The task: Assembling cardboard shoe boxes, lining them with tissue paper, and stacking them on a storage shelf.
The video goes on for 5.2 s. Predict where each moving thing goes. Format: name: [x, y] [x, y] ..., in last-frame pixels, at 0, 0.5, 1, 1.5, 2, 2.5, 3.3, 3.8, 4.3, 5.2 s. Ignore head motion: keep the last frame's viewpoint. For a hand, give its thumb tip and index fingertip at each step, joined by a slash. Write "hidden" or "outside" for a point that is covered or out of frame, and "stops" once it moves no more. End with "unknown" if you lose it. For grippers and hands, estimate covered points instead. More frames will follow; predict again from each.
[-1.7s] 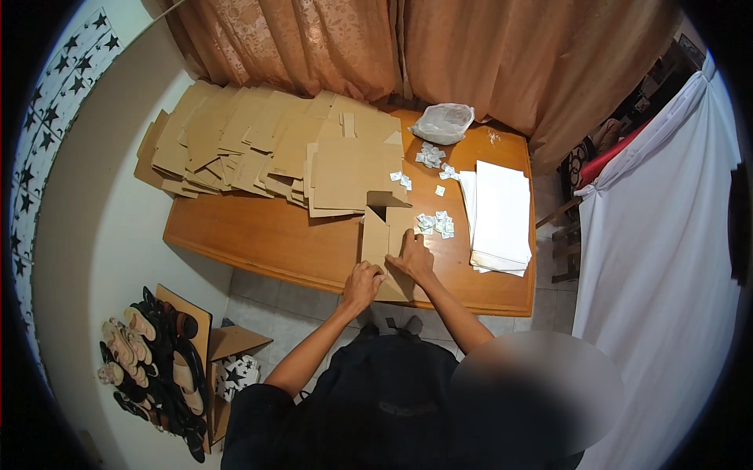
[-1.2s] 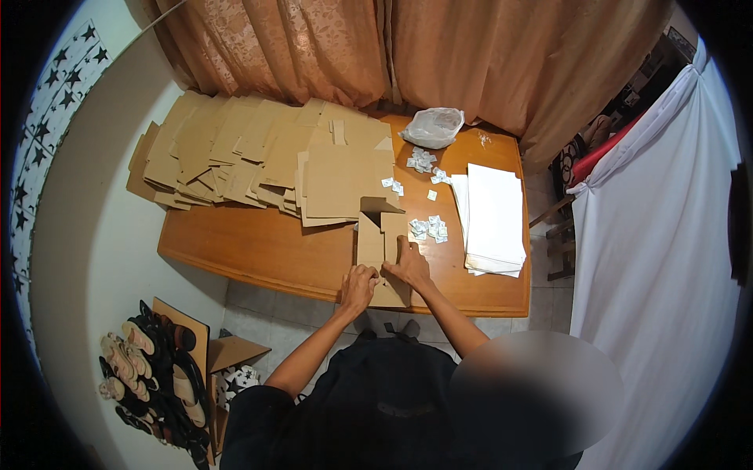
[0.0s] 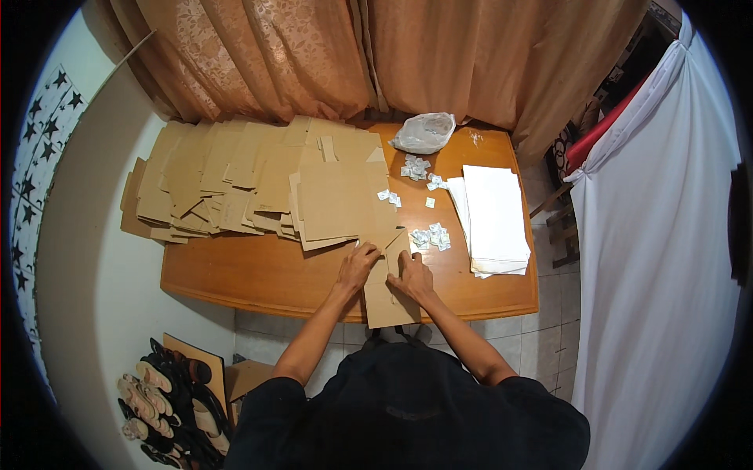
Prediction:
brown cardboard shoe box: [388, 277] [390, 280] [391, 279] [393, 271] [395, 247] [389, 263] [382, 257] [370, 264] [399, 252] [400, 273]
left hand: [373, 262]/[379, 253] [375, 264]/[378, 256] [378, 272]/[369, 255] [391, 287]/[371, 259] [400, 300]/[425, 276] [389, 280]/[357, 245] [390, 309]/[350, 258] [386, 294]/[330, 279] [401, 287]/[362, 279] [368, 303]/[367, 276]
right hand: [388, 278]/[404, 259] [389, 278]/[404, 260] [392, 278]/[406, 255] [421, 256]/[421, 259] [469, 230]/[435, 239] [441, 251]/[432, 239] [403, 273]/[408, 236] [403, 302]/[415, 243] [437, 266]/[451, 249] [429, 271]/[449, 239]

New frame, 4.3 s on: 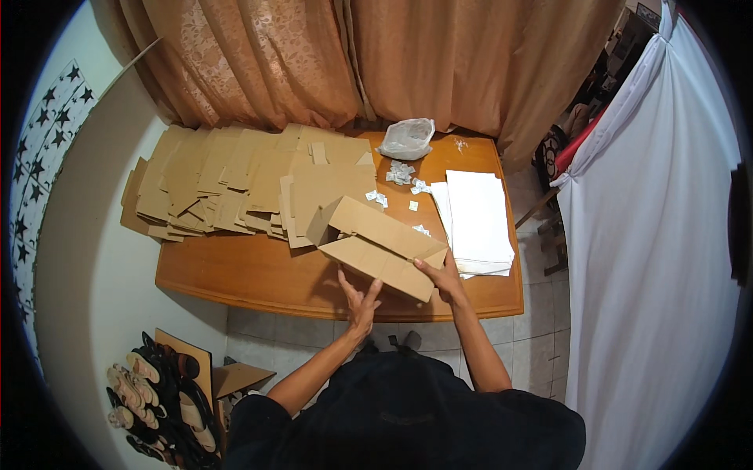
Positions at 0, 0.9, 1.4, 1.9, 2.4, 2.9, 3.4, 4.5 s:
brown cardboard shoe box: [380, 248] [381, 269] [376, 275] [379, 276] [382, 275] [383, 274] [383, 273] [394, 262]
left hand: [380, 280]/[345, 275] [350, 297]/[348, 270] [360, 303]/[355, 276] [362, 305]/[361, 280] [367, 301]/[362, 277] [368, 302]/[359, 278] [367, 304]/[360, 276] [376, 295]/[373, 244]
right hand: [416, 262]/[431, 247] [410, 268]/[430, 237] [407, 272]/[420, 248] [378, 278]/[376, 262] [382, 280]/[381, 262] [403, 299]/[409, 275] [407, 301]/[409, 275] [420, 273]/[444, 248]

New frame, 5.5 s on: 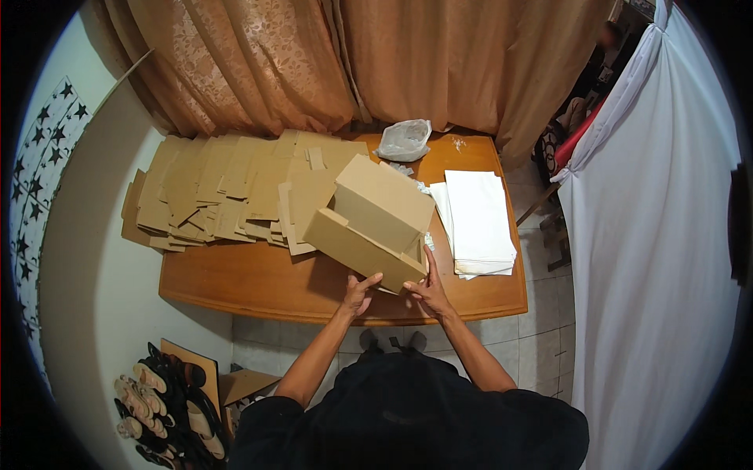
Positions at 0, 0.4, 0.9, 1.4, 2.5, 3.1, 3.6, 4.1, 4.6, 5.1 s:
brown cardboard shoe box: [371, 233] [366, 255] [370, 268] [371, 268] [368, 262] stops
white tissue paper sheet: [479, 220] [479, 220] [479, 220] [479, 220] [479, 220] [479, 220] [475, 221] [473, 218] [478, 209] [442, 237]
left hand: [377, 274]/[375, 263] [333, 281]/[359, 276] [328, 294]/[309, 289] [336, 300]/[329, 288] [385, 268]/[379, 254] [457, 247]/[450, 242] [453, 245]/[442, 235] [451, 244]/[438, 233] [454, 223]/[441, 214] [410, 208]/[386, 174]
right hand: [406, 286]/[426, 247] [402, 303]/[415, 261] [410, 305]/[417, 267] [418, 303]/[423, 266] [446, 282]/[464, 264] [492, 250]/[502, 237] [494, 243]/[504, 230] [498, 235]/[500, 233] [506, 220]/[502, 213] [487, 238]/[481, 235]

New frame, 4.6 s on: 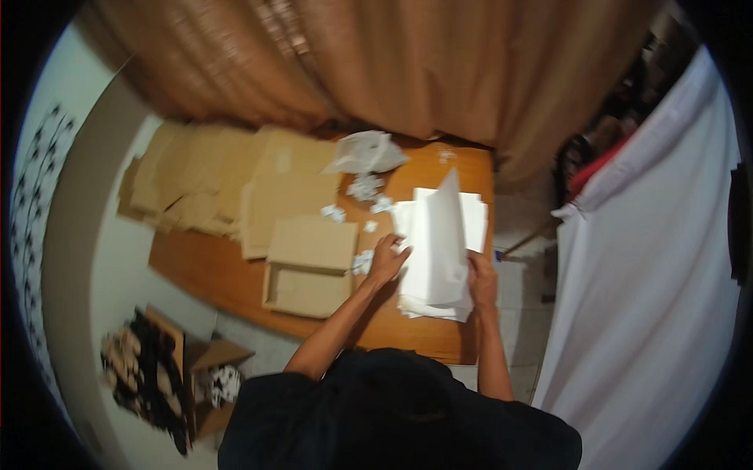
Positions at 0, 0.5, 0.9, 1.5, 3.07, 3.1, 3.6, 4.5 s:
white tissue paper sheet: [439, 244] [358, 282] [307, 286] [310, 280] [320, 289] [320, 289] [321, 290] [310, 288]
left hand: [411, 252]/[401, 238] [342, 237]/[334, 191] [281, 246]/[287, 239] [276, 268]/[276, 258] [308, 289]/[318, 276] [307, 289]/[318, 276] [308, 289]/[320, 275] [380, 260]/[381, 257]
right hand: [472, 263]/[470, 254] [410, 297]/[402, 292] [358, 260]/[366, 253] [375, 278]/[381, 277] [338, 293]/[339, 277] [340, 293]/[338, 276] [344, 292]/[343, 275] [390, 275]/[395, 268]

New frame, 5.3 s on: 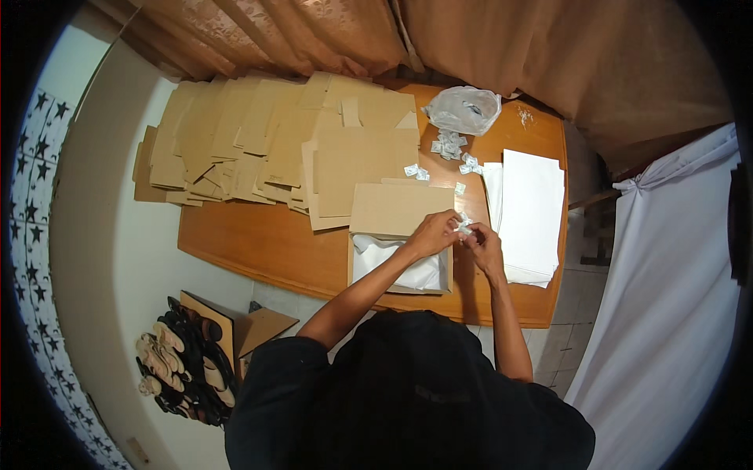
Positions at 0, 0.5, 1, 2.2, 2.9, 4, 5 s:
brown cardboard shoe box: [401, 249] [401, 249] [404, 241] [398, 262] [400, 261] [395, 258] [381, 265]
small white silica gel packet: [464, 226] [390, 264] [390, 264] hidden hidden hidden hidden
left hand: [460, 234]/[460, 222] [379, 234]/[376, 230] [365, 207]/[348, 182] [376, 287]/[381, 273] [378, 286]/[382, 279] [443, 294]/[395, 286] [405, 301]/[365, 291]
right hand: [461, 235]/[465, 232] [432, 240]/[434, 222] [451, 210]/[468, 194] [411, 292]/[407, 273] [413, 288]/[409, 278] [443, 252]/[438, 239] [429, 278]/[414, 249]

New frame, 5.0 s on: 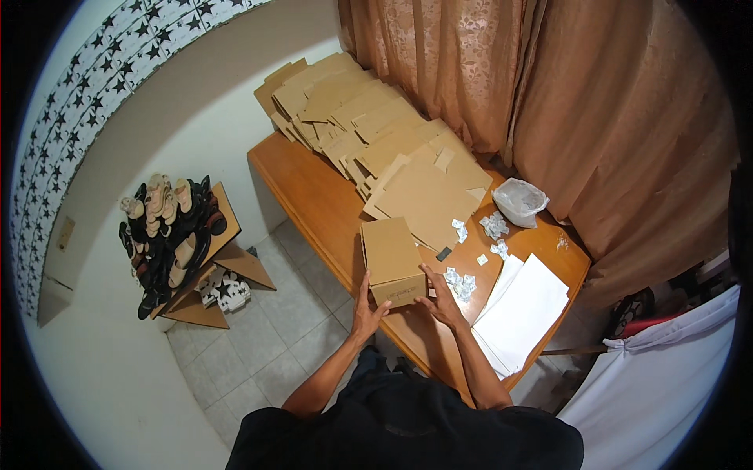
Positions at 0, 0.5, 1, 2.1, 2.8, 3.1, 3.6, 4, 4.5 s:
brown cardboard shoe box: [393, 261] [371, 229] [151, 243] hidden hidden hidden hidden hidden hidden
left hand: [388, 303]/[366, 273] [370, 286]/[342, 253] [199, 315]/[144, 294] unknown
right hand: [419, 299]/[425, 265] [403, 277]/[407, 245] [233, 275]/[201, 241] unknown

